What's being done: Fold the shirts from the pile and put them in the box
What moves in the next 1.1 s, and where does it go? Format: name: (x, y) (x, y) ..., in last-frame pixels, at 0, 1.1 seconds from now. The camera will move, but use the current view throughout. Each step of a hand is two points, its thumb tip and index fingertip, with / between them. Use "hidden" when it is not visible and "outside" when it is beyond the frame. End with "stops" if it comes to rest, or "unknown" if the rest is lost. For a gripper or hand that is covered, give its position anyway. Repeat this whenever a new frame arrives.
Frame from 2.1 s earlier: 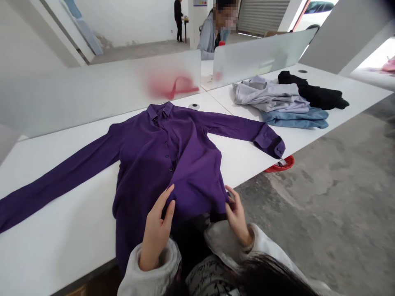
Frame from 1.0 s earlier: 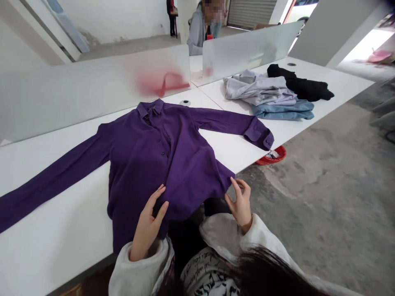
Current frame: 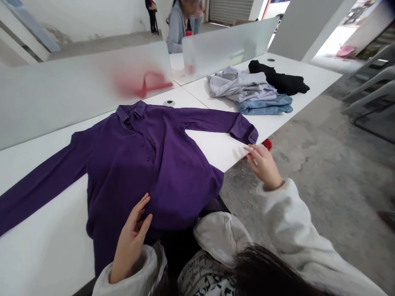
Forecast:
right hand: (248, 157)/(243, 147) (284, 126)/(295, 114)

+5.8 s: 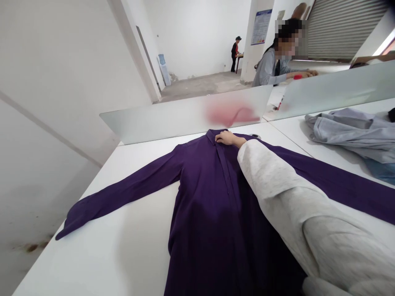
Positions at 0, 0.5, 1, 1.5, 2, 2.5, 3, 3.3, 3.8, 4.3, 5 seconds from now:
purple button-up shirt: (227, 206) (229, 203) (228, 201) (227, 194) (226, 196) (231, 205) (223, 199) (223, 195) (227, 195) (230, 197) (229, 199)
right hand: (218, 141)/(215, 142) (221, 136)/(218, 137) (216, 138)/(216, 131) (211, 144)/(212, 137) (216, 143)/(213, 138) (335, 230)/(330, 236) (330, 281)/(308, 252) (334, 280)/(305, 253) (320, 279)/(297, 251) outside/(353, 267) (337, 288)/(343, 269)

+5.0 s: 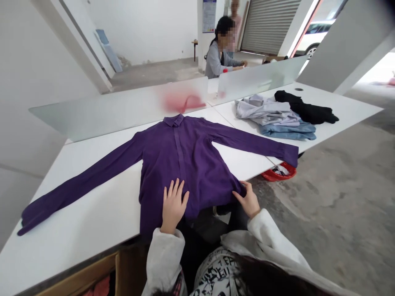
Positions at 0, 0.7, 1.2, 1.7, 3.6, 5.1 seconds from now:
left hand: (187, 192)/(184, 181) (187, 192)/(184, 181) (187, 191)/(185, 181) (188, 192)/(184, 181) (43, 172)/(38, 171) (139, 151)/(142, 150)
right hand: (234, 190)/(240, 182) (237, 196)/(238, 196) (254, 193)/(248, 199) (251, 197)/(252, 190) (174, 164)/(171, 155) (192, 149)/(200, 155)

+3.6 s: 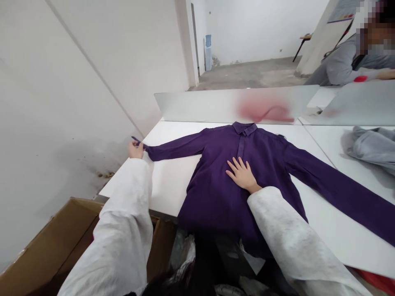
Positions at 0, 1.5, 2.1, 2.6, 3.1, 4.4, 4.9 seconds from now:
left hand: (148, 136)/(146, 134) (203, 145)/(205, 145) (196, 148)/(197, 147) (201, 157)/(197, 161) (195, 157)/(194, 157) (250, 194)/(256, 189) (226, 160)/(241, 165)
right hand: (227, 171)/(228, 161) (262, 172)/(267, 182) (264, 205)/(263, 210) (234, 210)/(236, 193) (235, 210)/(237, 193) outside (294, 187)/(290, 174)

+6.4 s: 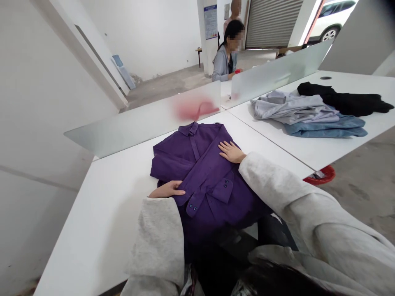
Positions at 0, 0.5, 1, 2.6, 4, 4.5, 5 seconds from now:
purple button-up shirt: (205, 174) (204, 173) (203, 175) (205, 178) (203, 180) (204, 180) (211, 183)
left hand: (187, 193)/(188, 191) (187, 192)/(190, 189) (188, 189)/(189, 189) (177, 266)/(167, 250) unknown
right hand: (220, 152)/(218, 144) (218, 146)/(219, 138) (219, 141)/(221, 133) (234, 129)/(230, 128) (271, 202)/(266, 199) (270, 203)/(268, 204) (299, 201)/(296, 206)

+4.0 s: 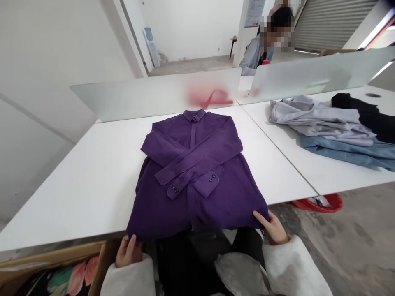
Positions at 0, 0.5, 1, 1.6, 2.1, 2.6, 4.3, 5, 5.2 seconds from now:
purple button-up shirt: (191, 169) (192, 168) (197, 173) (198, 171) (199, 172) (200, 174) (200, 167) (195, 170) (195, 170)
right hand: (253, 211)/(251, 207) (253, 212)/(250, 213) (286, 220)/(281, 223) (192, 192)/(188, 181) (182, 192)/(180, 178) (182, 192)/(180, 178) (183, 191)/(180, 178) (175, 180)/(168, 168) (157, 137)/(157, 134)

